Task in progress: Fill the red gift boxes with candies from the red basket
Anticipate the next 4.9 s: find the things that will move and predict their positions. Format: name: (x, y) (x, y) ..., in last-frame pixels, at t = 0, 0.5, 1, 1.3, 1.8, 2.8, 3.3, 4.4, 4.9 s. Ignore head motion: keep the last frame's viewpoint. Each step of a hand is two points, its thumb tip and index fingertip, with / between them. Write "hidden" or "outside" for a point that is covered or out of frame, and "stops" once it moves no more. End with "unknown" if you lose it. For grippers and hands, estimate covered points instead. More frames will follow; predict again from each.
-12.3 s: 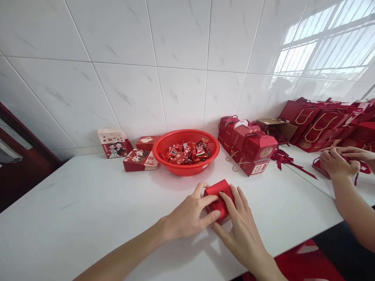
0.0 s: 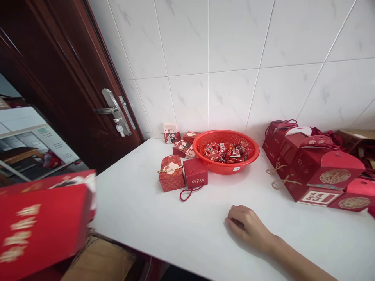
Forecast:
dark red gift box with cord loop: (195, 173) (195, 173) (195, 173) (195, 173) (183, 172) (181, 167) stops
orange-red patterned gift box: (172, 174) (172, 174) (174, 171) (182, 160) (164, 156) stops
red gift box with gold emblem and white lining: hidden (204, 239) (203, 216) (208, 199) (216, 193) (226, 194) (227, 196) (220, 191) (218, 190)
small red gift box with rounded flaps: hidden (148, 169) (160, 162) (157, 154) (157, 146) stops
red gift box with cartoon couple: hidden (177, 135) (185, 138) stops
right hand: (228, 218)/(235, 229) (225, 257)/(221, 208) (209, 231)/(201, 201) (212, 208)/(210, 177) (217, 208)/(215, 172) (236, 176)/(234, 171) (235, 185)/(229, 170) (232, 179)/(238, 174) (233, 142)/(232, 145)

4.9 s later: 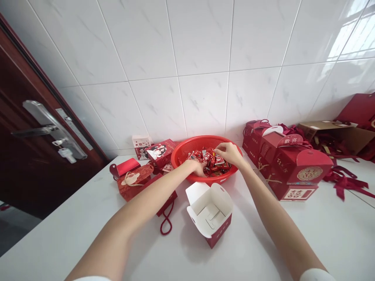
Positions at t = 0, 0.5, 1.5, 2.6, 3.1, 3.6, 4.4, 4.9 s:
right hand: (216, 151)/(215, 154) (214, 155)/(215, 157) (213, 155)/(212, 156) (220, 149)/(223, 151) stops

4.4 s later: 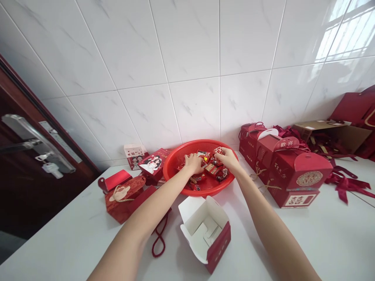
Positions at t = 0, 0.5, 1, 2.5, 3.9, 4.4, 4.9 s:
left hand: (203, 169)/(202, 165) (216, 185)/(224, 175) (205, 168)/(210, 164) (202, 172)/(202, 169) (198, 193)/(202, 175) (199, 180)/(207, 166) (203, 168)/(203, 147)
right hand: (216, 155)/(219, 156) (217, 156)/(220, 156) (217, 156)/(220, 155) (212, 154)/(213, 155) (215, 156)/(217, 157) (214, 155)/(216, 156) (211, 155)/(211, 155)

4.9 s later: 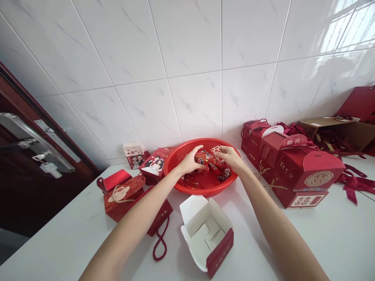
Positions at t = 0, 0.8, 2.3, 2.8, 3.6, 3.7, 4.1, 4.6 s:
red gift box with gold emblem and white lining: (208, 235) (208, 235) (210, 242) (209, 235) (214, 234) (214, 234) (217, 234) (222, 218)
handful of red wrapped candies: (216, 151) (214, 156) (196, 244) (196, 250) hidden hidden hidden hidden
left hand: (204, 167)/(204, 145) (205, 162)/(203, 144) (180, 246)/(190, 228) (182, 243)/(195, 217) (194, 274)/(207, 227) (196, 262)/(206, 226) (205, 241)/(210, 217) (219, 228)/(216, 211)
right hand: (213, 153)/(213, 153) (210, 156)/(214, 160) (199, 224)/(191, 229) (207, 229)/(202, 226) (219, 224)/(220, 198) (220, 225)/(218, 200) (221, 226)/(216, 223) (214, 245)/(216, 216)

